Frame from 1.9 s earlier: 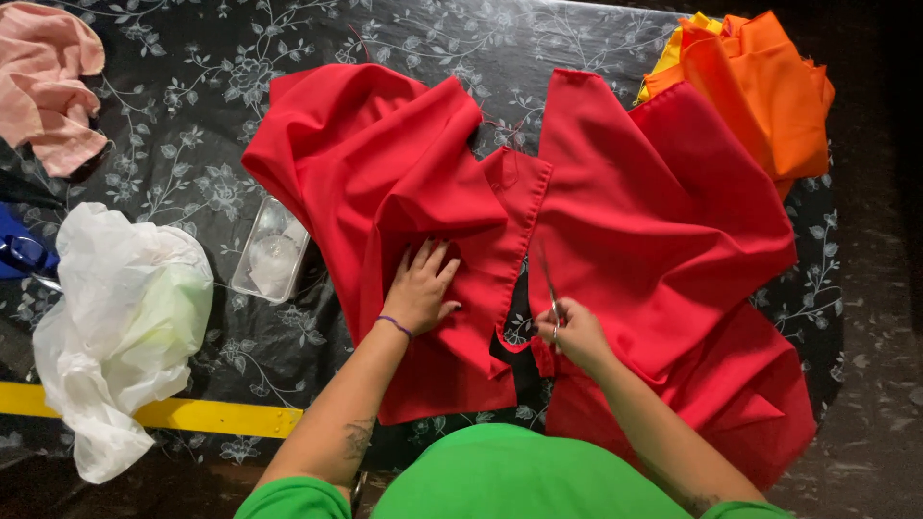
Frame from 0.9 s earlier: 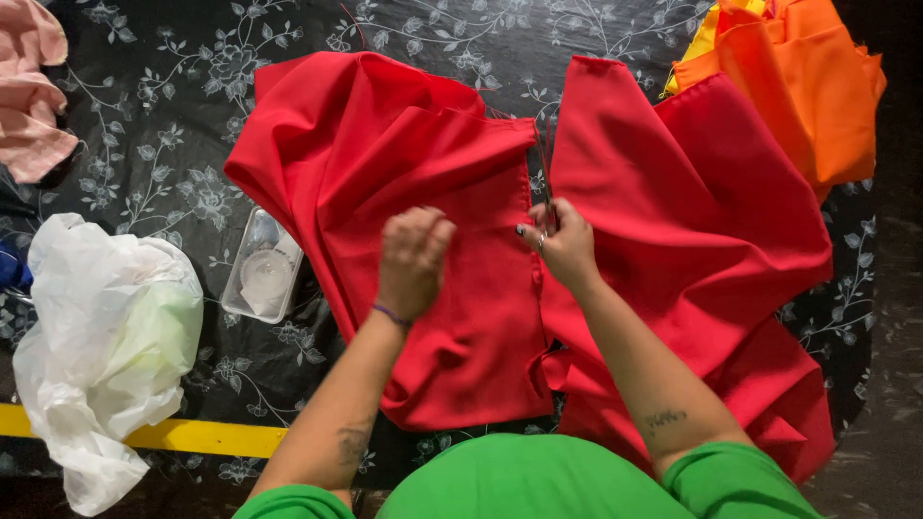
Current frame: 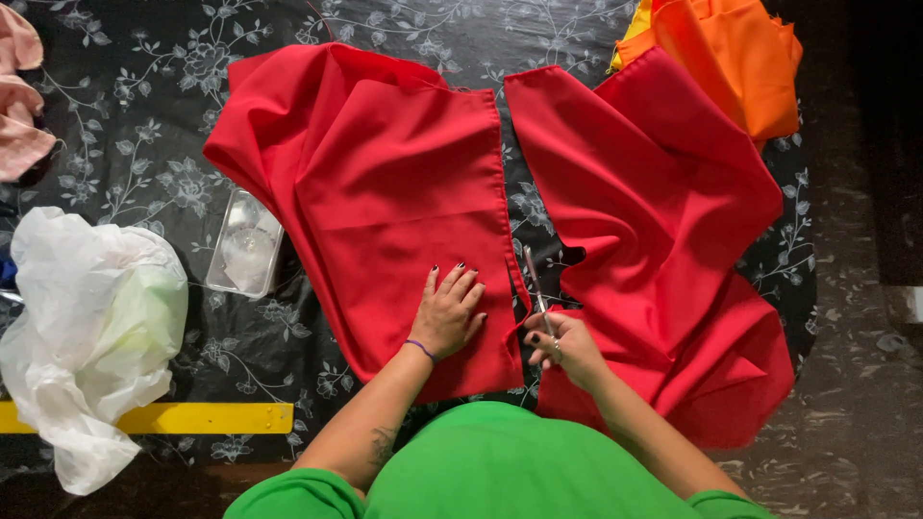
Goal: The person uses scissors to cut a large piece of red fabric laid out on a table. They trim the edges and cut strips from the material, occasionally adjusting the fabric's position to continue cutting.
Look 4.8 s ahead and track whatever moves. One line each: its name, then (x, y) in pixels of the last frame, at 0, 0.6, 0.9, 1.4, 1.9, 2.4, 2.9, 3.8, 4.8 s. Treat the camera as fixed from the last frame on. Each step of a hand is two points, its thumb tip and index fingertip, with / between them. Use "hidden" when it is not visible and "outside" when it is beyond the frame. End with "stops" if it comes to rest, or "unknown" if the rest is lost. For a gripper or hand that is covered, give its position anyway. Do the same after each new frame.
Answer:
metal scissors: (541, 300) (520, 303) (518, 302) (516, 294) (515, 297) (515, 297) (515, 285) (512, 267) (509, 252)
left hand: (482, 315)/(482, 287) (472, 297)/(472, 297) stops
right hand: (531, 333)/(530, 320) (511, 329)/(510, 329) (503, 314)/(503, 319) (499, 308)/(505, 324) (500, 316)/(505, 326) (498, 319)/(503, 326) (505, 305)/(500, 319) (500, 287)/(504, 304) (499, 264)/(503, 286)

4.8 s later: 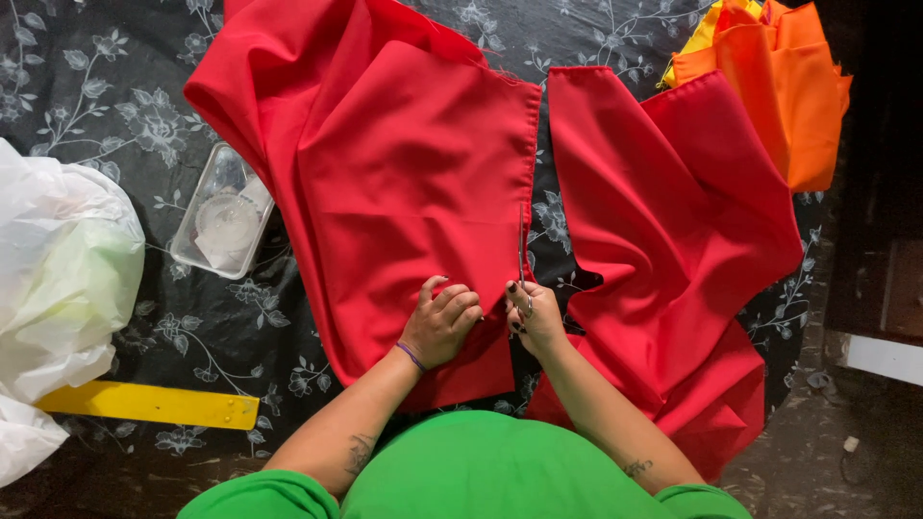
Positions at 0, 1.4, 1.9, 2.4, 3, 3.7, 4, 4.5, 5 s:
metal scissors: (521, 265) (520, 264) (523, 243) (523, 238) (522, 237) (523, 212) (523, 213) (522, 215) (525, 207)
right hand: (508, 277)/(508, 299) (500, 282)/(504, 294) (512, 257)/(513, 276) (505, 250)/(506, 265) (499, 253)/(499, 265) (508, 224)/(511, 244) (508, 226)/(509, 242) (506, 234)/(507, 246) (514, 220)/(514, 241)

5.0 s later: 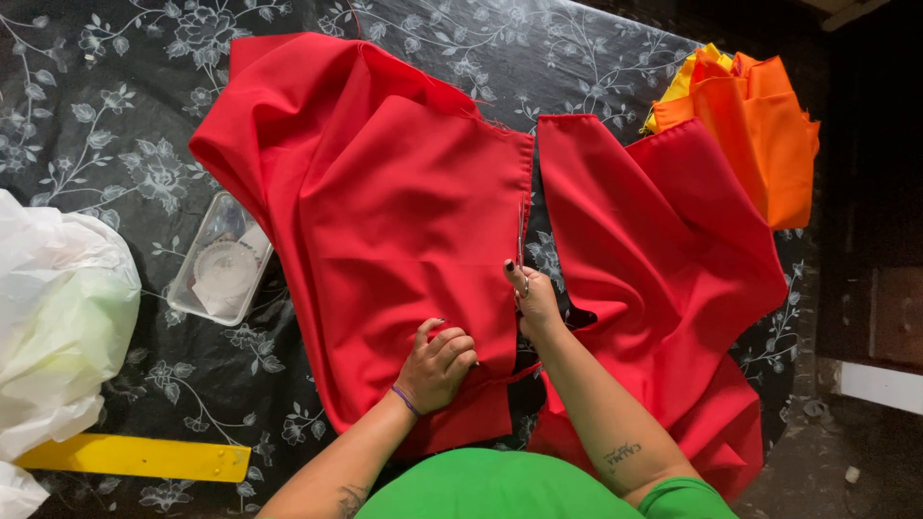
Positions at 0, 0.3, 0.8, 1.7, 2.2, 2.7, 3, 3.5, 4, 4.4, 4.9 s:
metal scissors: (519, 248) (519, 238) (521, 234) (526, 218) (523, 209) (523, 216) (527, 202) (525, 190) stops
right hand: (509, 261)/(509, 281) (508, 245)/(509, 266) (504, 244)/(506, 261) (517, 229)/(523, 255) (510, 225)/(525, 242) (505, 230)/(516, 244) (514, 211)/(519, 237) (512, 200)/(525, 228) (507, 205)/(524, 221) (509, 192)/(527, 212) (504, 200)/(515, 210)

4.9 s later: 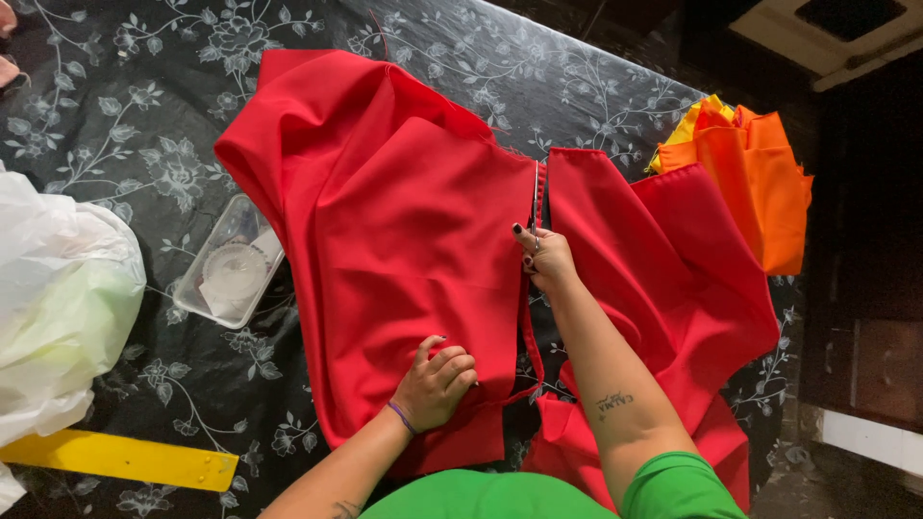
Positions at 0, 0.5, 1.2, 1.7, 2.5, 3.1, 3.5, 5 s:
metal scissors: (535, 212) (562, 280) (665, 346) (767, 477) (880, 501) (717, 403) (621, 402) (651, 379)
large red fabric piece: (395, 248) (399, 271) (416, 320) stops
large red fabric piece: (659, 324) (659, 324) (659, 324) (659, 324) (603, 327) (539, 279) (539, 267) (524, 250)
thin red fabric strip: (528, 329) (528, 329) (614, 432) outside outside outside stops
left hand: (469, 375)/(471, 379) (474, 372)/(470, 372) (412, 448)/(435, 401) (468, 435)/(492, 413) (547, 316)/(570, 299) (488, 416)/(454, 385) (547, 408)/(516, 403) (567, 367)/(560, 361)
right hand: (513, 225)/(523, 236) (524, 308)/(542, 313) (609, 375)/(628, 382) (693, 469)/(728, 484) (800, 486)/(829, 505) (674, 429)/(692, 430) (597, 438)/(608, 433) (623, 421)/(635, 398)

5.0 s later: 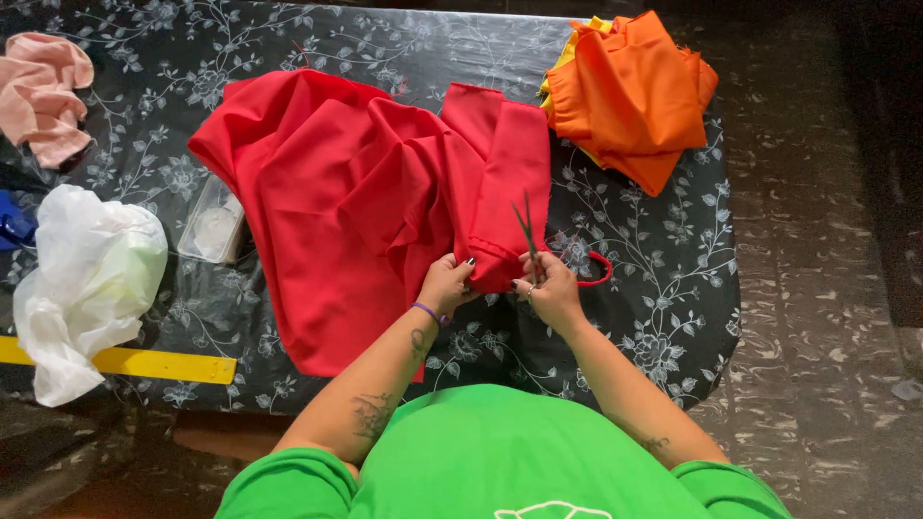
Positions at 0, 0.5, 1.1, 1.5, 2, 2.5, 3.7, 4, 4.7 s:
metal scissors: (531, 242) (598, 251) (565, 242) (536, 220) (566, 235) (543, 237) (551, 285) (561, 282) (535, 256)
large red fabric piece: (469, 195) (442, 199) (403, 199) (405, 197) (431, 218) (433, 203) (431, 255) (436, 247) (446, 243)
thin red fabric strip: (598, 270) (534, 269) (600, 275) (639, 264) stops
left hand: (476, 258)/(476, 258) (388, 243)/(387, 248) (405, 279)/(384, 236) (419, 269)/(423, 269) (437, 343)/(427, 278) (390, 243)/(389, 244) (433, 348)/(457, 316) (475, 385)/(490, 335) (483, 341)/(497, 288)
right hand: (514, 283)/(523, 262) (580, 285)/(583, 280) (551, 275)/(567, 269) (507, 243)/(526, 244) (523, 259)/(547, 255) (520, 269)/(532, 254) (520, 316)/(535, 305) (538, 318)/(547, 310) (525, 294)/(531, 269)

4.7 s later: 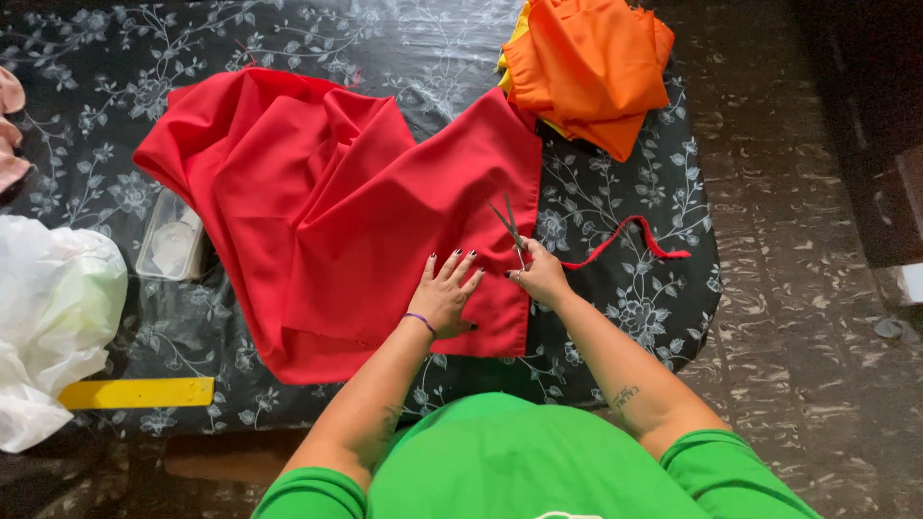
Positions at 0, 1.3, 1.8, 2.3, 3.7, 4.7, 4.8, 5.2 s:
metal scissors: (515, 236) (523, 412) (516, 405) (520, 410) (514, 393) (515, 388) (515, 387) (517, 369)
left hand: (472, 329)/(480, 273) (503, 352)/(504, 344) (504, 361)/(504, 344) (503, 342)/(509, 338) (508, 349)/(504, 354) stops
right hand: (508, 276)/(512, 250) (507, 431)/(508, 428) (499, 413)/(496, 412) (507, 423)/(501, 421) (499, 402)/(496, 407) (495, 405)/(500, 414) (496, 405)/(501, 415) (503, 382)/(502, 396)

